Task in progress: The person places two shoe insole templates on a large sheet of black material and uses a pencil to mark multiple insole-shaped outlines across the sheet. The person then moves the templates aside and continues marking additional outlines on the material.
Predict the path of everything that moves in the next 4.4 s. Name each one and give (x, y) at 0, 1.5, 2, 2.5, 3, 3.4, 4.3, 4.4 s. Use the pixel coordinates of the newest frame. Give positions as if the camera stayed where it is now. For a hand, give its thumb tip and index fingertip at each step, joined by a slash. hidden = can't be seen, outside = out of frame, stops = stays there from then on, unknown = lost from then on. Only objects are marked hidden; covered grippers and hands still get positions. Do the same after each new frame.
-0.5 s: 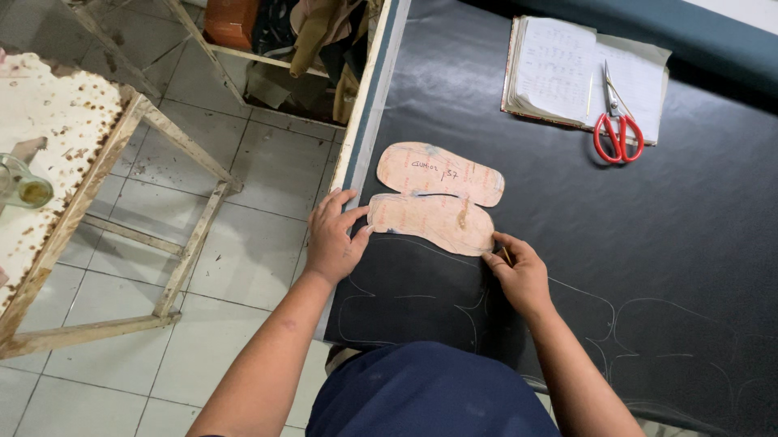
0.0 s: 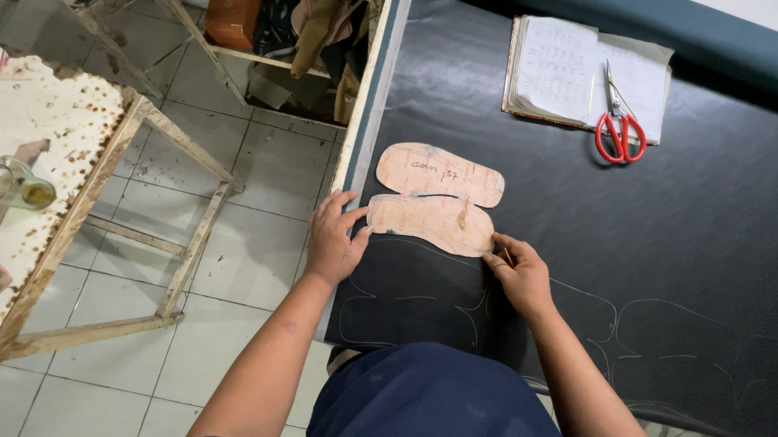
thin marking pencil: (507, 255) (503, 257) (497, 241) (425, 237) (394, 226) (381, 194) (422, 140) (449, 145)
left hand: (369, 231)/(366, 211) (370, 232)/(368, 212) (439, 263)/(442, 244) (451, 282)/(449, 263) (457, 275)/(461, 264) (454, 274)/(459, 259) (451, 276)/(453, 254) (449, 278)/(452, 255)
right hand: (487, 256)/(496, 237) (487, 255)/(496, 236) (486, 243)/(493, 230) (425, 232)/(428, 230) (393, 227)/(394, 224) (382, 197)/(383, 193) (417, 131)/(424, 126) (447, 136)/(453, 134)

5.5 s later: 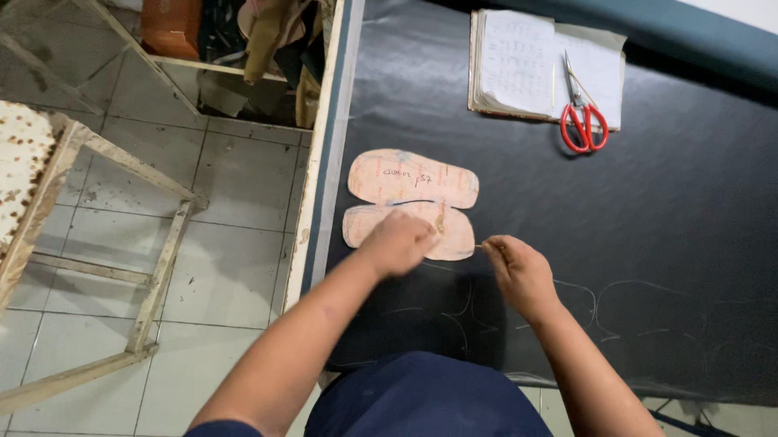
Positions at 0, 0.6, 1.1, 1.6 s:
thin marking pencil: (483, 246) (407, 246) (407, 205) (453, 203)
left hand: (435, 242)/(425, 248) (433, 211)/(430, 234) (426, 258)/(426, 249) (423, 258)/(428, 250)
right hand: (485, 245)/(487, 239) (418, 244)/(417, 235) (424, 202)/(422, 201) (461, 197)/(463, 198)

